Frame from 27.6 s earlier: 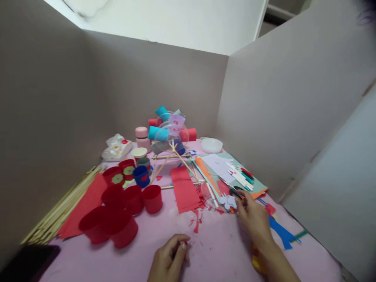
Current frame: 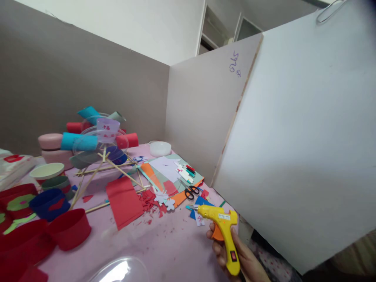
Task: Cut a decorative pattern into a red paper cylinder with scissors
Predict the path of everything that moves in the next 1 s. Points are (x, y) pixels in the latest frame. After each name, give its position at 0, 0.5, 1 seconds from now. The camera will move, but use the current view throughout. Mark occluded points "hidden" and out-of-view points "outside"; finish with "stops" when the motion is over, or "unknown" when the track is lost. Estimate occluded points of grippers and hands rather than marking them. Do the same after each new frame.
yellow hot glue gun: (225, 227) (226, 232) (228, 237)

